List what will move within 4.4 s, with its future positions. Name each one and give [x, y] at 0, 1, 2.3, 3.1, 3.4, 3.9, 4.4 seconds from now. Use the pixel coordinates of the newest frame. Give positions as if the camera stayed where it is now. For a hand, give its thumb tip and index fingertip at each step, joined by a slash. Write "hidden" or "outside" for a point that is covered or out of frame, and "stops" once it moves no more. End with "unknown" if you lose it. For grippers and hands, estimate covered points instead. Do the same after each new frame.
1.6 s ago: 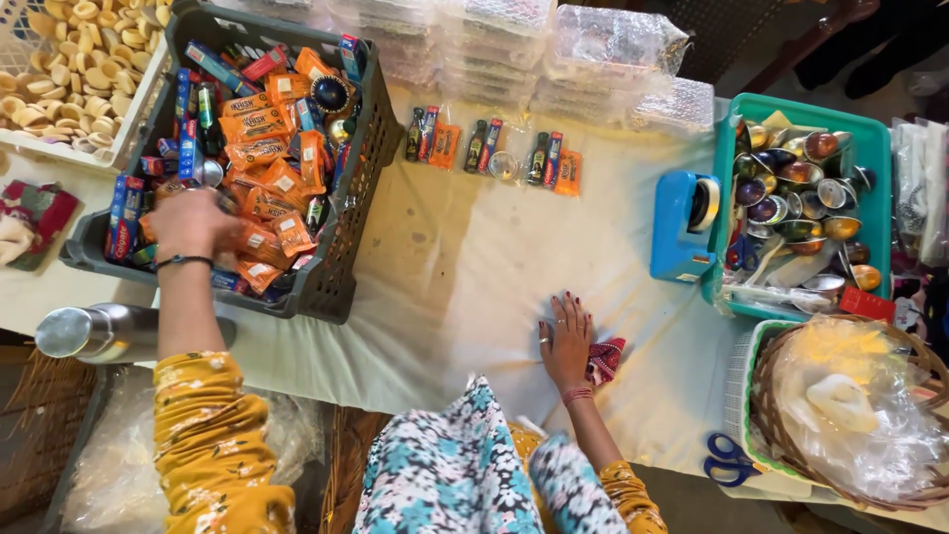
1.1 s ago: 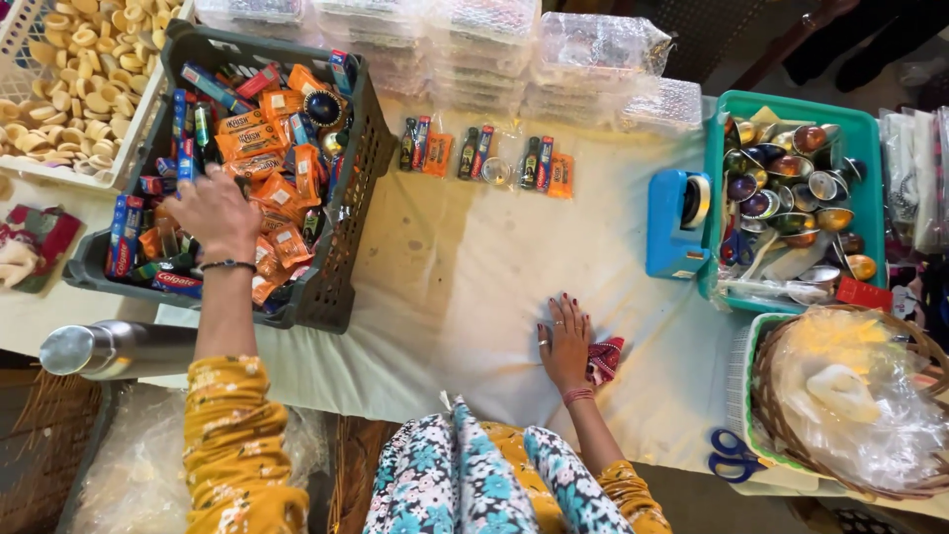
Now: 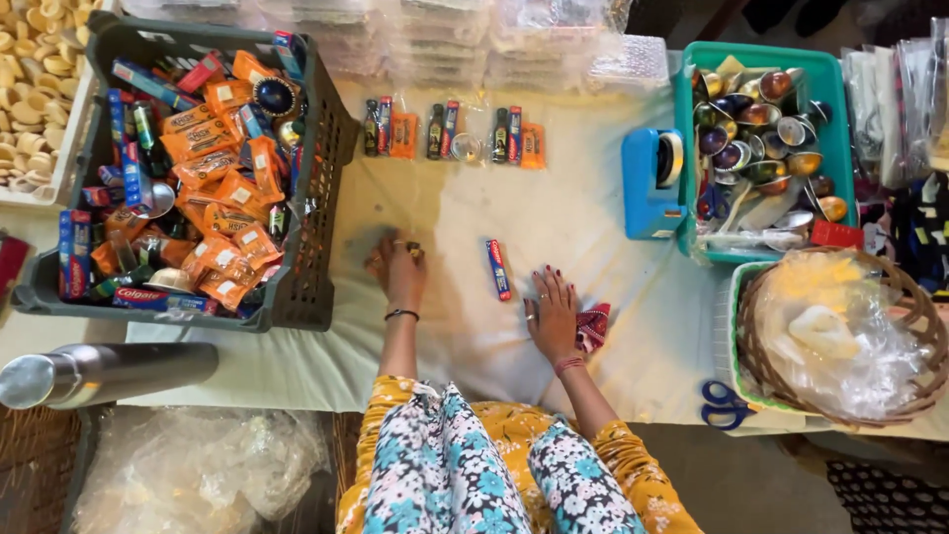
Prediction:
red patterned cloth: [592, 328] [590, 269] [491, 261] [548, 245] [553, 244] stops
small blue and red toothpaste box: [498, 270] [519, 244] [484, 241] [490, 252] [497, 252] [490, 250] [512, 237]
small dark bottle: [414, 251] [395, 272] stops
left hand: [419, 256]/[402, 238] [515, 230]/[508, 221] [471, 227]/[468, 221] [475, 217]/[490, 212] [527, 234]/[510, 222] [510, 229]/[504, 219] [530, 247]/[521, 230]
right hand: [529, 301]/[537, 274] [607, 257]/[598, 247] [506, 290]/[495, 251] [592, 232]/[561, 219] [577, 240]/[564, 227] [575, 246]/[567, 236] [577, 250]/[571, 236]

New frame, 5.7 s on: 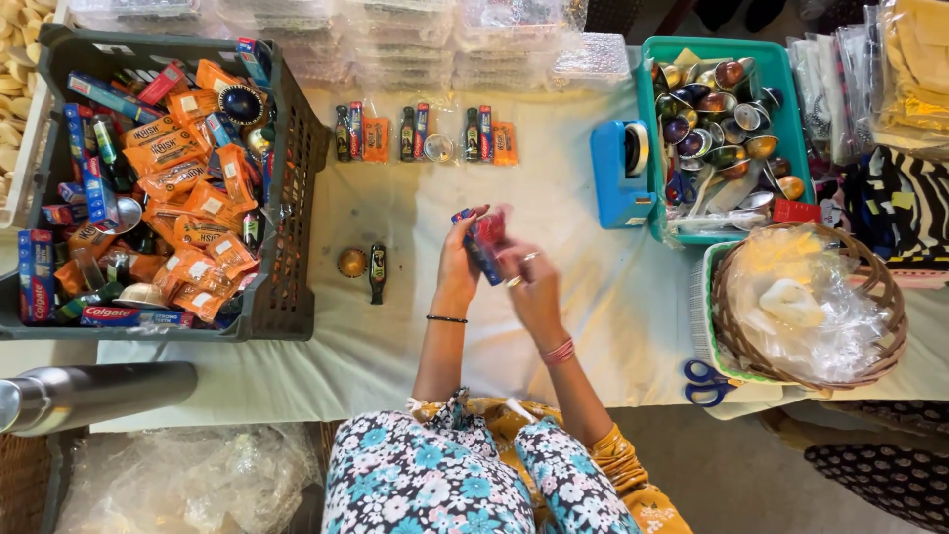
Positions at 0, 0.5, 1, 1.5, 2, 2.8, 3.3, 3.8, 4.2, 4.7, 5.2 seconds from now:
red patterned cloth: [491, 233] [493, 295] [505, 295] [519, 304] [520, 300] [555, 242] [536, 249] [530, 264] [525, 265] [530, 245] [516, 233]
small blue and red toothpaste box: [480, 249] [498, 269] [501, 259] [506, 262] [497, 255] [542, 249] [525, 255] [517, 270] [503, 279] [514, 269] [503, 256]
left hand: [468, 216]/[482, 208] [492, 228]/[493, 235] [499, 233]/[507, 228] [502, 239]/[513, 230] [484, 226]/[497, 218] [543, 265]/[521, 257] [527, 263]/[511, 255] [504, 292]/[492, 267] [489, 308]/[487, 276] [511, 284]/[496, 276] [511, 258]/[497, 275]
right hand: [504, 254]/[503, 255] [513, 257]/[497, 258] [512, 254]/[495, 268] [518, 258]/[492, 265] [512, 259]/[488, 268] [570, 223]/[552, 228] [556, 222]/[535, 227] [552, 235]/[538, 237] [541, 238]/[542, 247] [554, 214]/[534, 227] [527, 205]/[507, 217]

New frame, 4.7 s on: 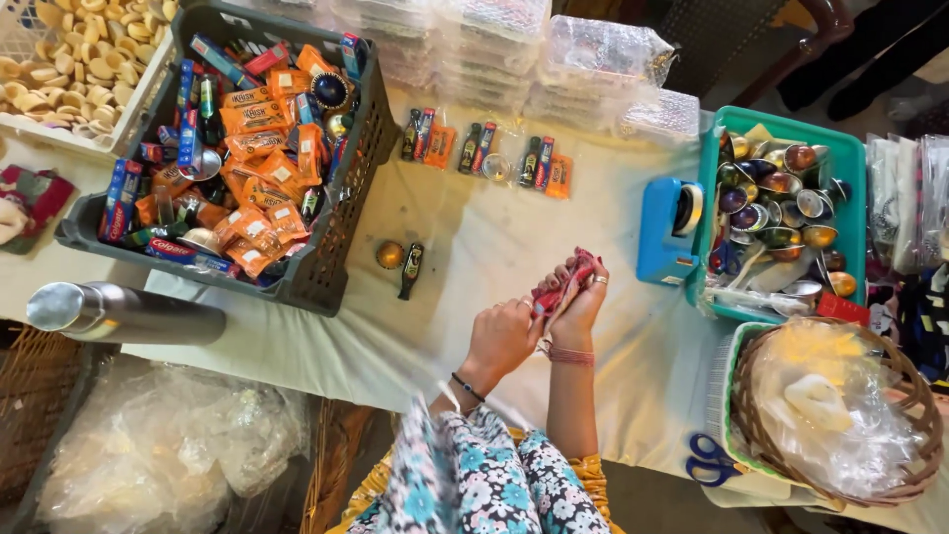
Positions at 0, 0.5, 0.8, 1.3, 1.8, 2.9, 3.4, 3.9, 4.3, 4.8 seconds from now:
red patterned cloth: [566, 283] [555, 269] [571, 283] [573, 294] [566, 269] [555, 289] [552, 268] [553, 272] [535, 271] [544, 265]
small blue and red toothpaste box: [546, 303] [538, 288] [549, 308] [550, 317] [554, 278] [542, 298] [550, 261] [546, 267] [550, 276] [518, 248]
left hand: [540, 316]/[527, 306] [545, 292]/[528, 305] [541, 328]/[535, 351] [535, 331]/[532, 353] [546, 289]/[529, 304] [531, 304]/[537, 335] [533, 282]/[528, 310] [524, 289]/[530, 319] [537, 305]/[528, 335] [505, 269]/[512, 301]
right hand: [596, 258]/[574, 266] [572, 244]/[550, 252] [586, 252]/[574, 256] [586, 261]/[577, 259] [581, 242]/[560, 246] [573, 249]/[557, 256] [562, 253]/[542, 246] [574, 240]/[545, 240] [573, 255]/[561, 259] [570, 261]/[549, 253]

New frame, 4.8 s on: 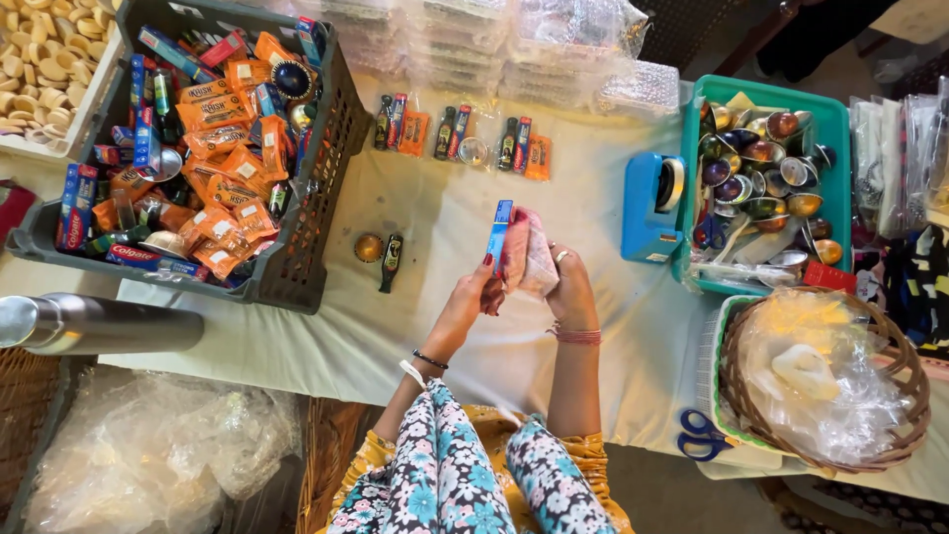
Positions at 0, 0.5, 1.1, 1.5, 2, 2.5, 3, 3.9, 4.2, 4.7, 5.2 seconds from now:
red patterned cloth: [526, 254] [548, 267] [569, 262] [525, 260] [525, 263] [529, 249] [541, 258] [555, 276] [523, 265] [540, 251] [520, 251]
small blue and red toothpaste box: [498, 237] [531, 290] [532, 292] [536, 233] [534, 233] [533, 234] hidden hidden [530, 232] [511, 271] [535, 217]
left hand: [486, 260]/[494, 291] [522, 299]/[512, 328] [534, 316]/[518, 327] [518, 282]/[511, 292] [503, 276]/[511, 303] [524, 271]/[510, 288] [526, 269]/[527, 308] [536, 309]/[530, 325] [513, 276]/[524, 307] [490, 261]/[503, 286] [520, 255]/[515, 293]
right hand: [553, 248]/[531, 241] [562, 230]/[546, 236] [581, 241]/[570, 239] [549, 231]/[526, 225] [562, 232]/[536, 230] [545, 235]/[522, 231] [565, 232]/[540, 236] [579, 235]/[556, 234] [534, 234]/[511, 229] [573, 237]/[549, 230] [536, 238]/[515, 240]

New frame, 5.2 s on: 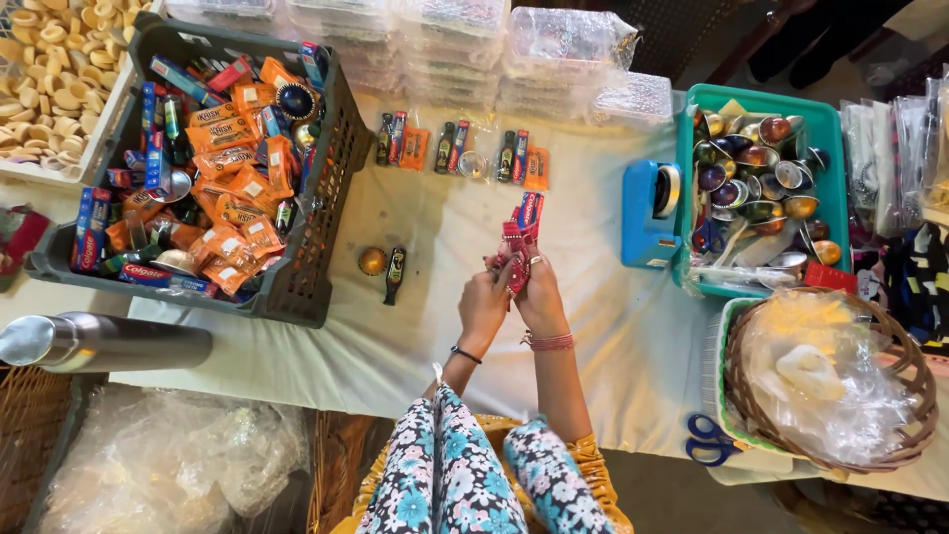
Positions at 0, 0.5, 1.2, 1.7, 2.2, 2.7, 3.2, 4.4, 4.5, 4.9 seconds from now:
red patterned cloth: [515, 255] [520, 276] [549, 236] [573, 247] [518, 260] [554, 243] [610, 249] [528, 244] [514, 245] [544, 231]
small blue and red toothpaste box: [528, 221] hidden hidden [537, 283] [503, 220] [546, 289] [467, 255] [442, 241] stops
small dark bottle: [393, 274] [393, 274] [393, 274] [393, 274] [393, 274] [393, 274] [393, 274] [520, 258] [520, 241] [486, 228]
left hand: [515, 259]/[512, 297] [489, 277]/[488, 235] [539, 291]/[529, 266] [541, 307]/[527, 287] [503, 262]/[483, 237] [551, 320]/[536, 301] [470, 278]/[464, 275] [516, 287]/[504, 272] [513, 276]/[499, 260] [473, 256]/[475, 251]
right hand: [530, 241]/[509, 245] [526, 252]/[528, 275] [559, 235]/[551, 236] [587, 237]/[569, 236] [523, 252]/[512, 253] [575, 242]/[571, 242] [632, 254]/[625, 243] [547, 243]/[535, 227] [530, 248]/[532, 220] [562, 239]/[555, 227]

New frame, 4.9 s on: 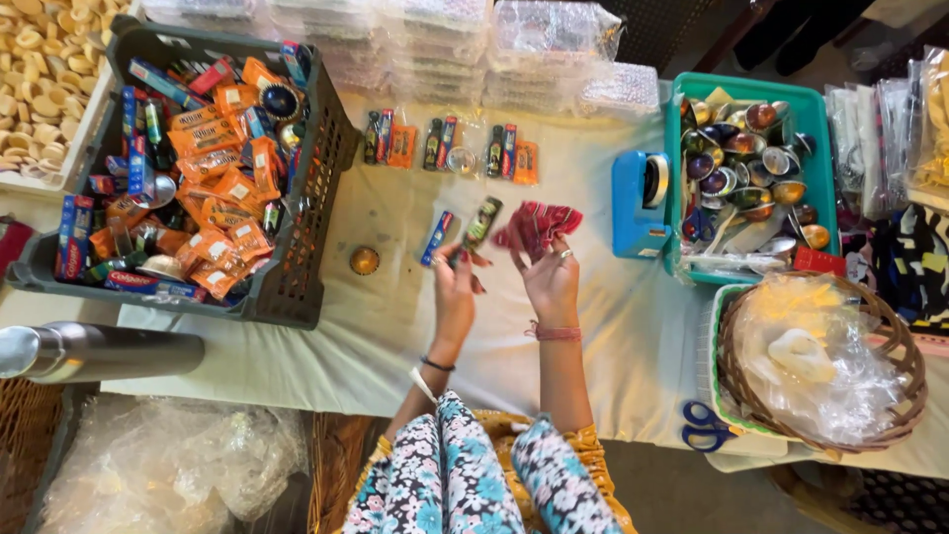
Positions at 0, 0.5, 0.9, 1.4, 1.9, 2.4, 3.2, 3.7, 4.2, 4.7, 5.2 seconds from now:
red patterned cloth: [538, 228] [527, 233] [506, 226] [498, 243] [517, 257] [523, 265] [529, 270] [506, 238] [537, 242] [533, 254] [544, 257]
small dark bottle: [479, 227] [486, 232] [484, 237] [486, 257] [526, 260] [524, 271] [521, 253] [495, 264] [528, 280] [542, 262] [539, 281]
left hand: [467, 255]/[469, 250] [472, 257]/[473, 247] [478, 254]/[485, 252] [489, 257]/[487, 251] [524, 284]/[511, 270] [522, 301]/[505, 285] [516, 281]/[503, 267] [502, 281]/[493, 277] [525, 303]/[512, 292] [535, 302]/[520, 283] [523, 306]/[513, 284]
right hand: [556, 237]/[549, 224] [568, 230]/[539, 218] [533, 234]/[531, 225] [526, 232]/[502, 231] [539, 245]/[524, 235] [568, 243]/[535, 236] [544, 242]/[531, 243] [553, 241]/[534, 228] [555, 242]/[538, 242] [562, 244]/[535, 237] [567, 252]/[539, 239]

